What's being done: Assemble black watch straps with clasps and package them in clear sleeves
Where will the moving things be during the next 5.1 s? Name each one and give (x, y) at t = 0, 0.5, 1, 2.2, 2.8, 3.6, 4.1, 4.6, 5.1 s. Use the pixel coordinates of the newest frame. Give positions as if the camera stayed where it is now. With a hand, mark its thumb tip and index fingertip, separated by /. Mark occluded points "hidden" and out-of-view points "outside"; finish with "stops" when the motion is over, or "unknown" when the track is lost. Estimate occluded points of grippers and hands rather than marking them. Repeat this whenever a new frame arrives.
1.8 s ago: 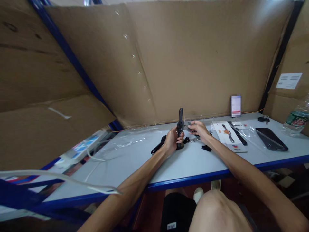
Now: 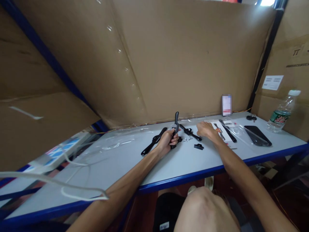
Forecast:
black two-handled spokeshave (strap-shaped tool): (175, 129) (177, 131) (180, 134) (180, 130) (181, 134) stops
right hand: (200, 133)/(198, 131) (199, 126)/(196, 126) (184, 131)/(179, 134) (201, 129)/(198, 129) (182, 128)/(181, 129) stops

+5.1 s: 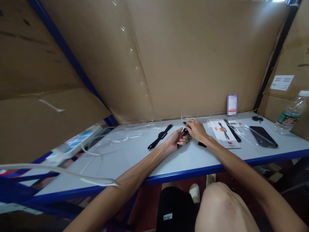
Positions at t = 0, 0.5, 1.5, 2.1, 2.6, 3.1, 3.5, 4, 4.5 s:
black two-handled spokeshave (strap-shaped tool): (185, 132) (185, 132) (185, 133) (185, 133) (186, 132) (186, 132) (185, 132) (186, 132) (184, 126)
right hand: (186, 126)/(185, 128) (186, 127)/(183, 128) (185, 127)/(186, 129) (185, 129)/(186, 131) (187, 125)/(187, 128) (185, 125)/(188, 131) (186, 125)/(186, 129) (187, 125)/(187, 129) (192, 119)/(191, 120)

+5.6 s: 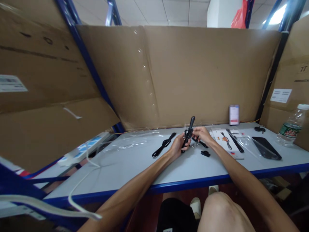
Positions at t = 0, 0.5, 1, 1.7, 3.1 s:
right hand: (191, 133)/(192, 134) (193, 131)/(192, 133) (189, 135)/(186, 130) (189, 133)/(190, 136) (189, 129)/(191, 131)

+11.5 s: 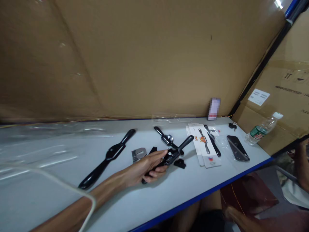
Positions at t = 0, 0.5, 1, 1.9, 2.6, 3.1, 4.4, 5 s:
black two-handled spokeshave (strap-shaped tool): (172, 156) (167, 152) (166, 148) hidden (160, 150) (161, 150) (165, 145) (163, 148)
left hand: (170, 151)/(163, 162) (165, 146)/(160, 161) (162, 146)/(159, 155) unknown

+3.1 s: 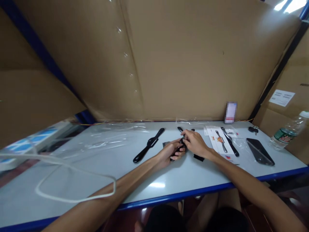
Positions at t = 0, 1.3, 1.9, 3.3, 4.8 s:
right hand: (185, 139)/(180, 137) (191, 134)/(187, 135) (185, 136)/(186, 135) (184, 138)/(181, 140) (185, 138)/(183, 139)

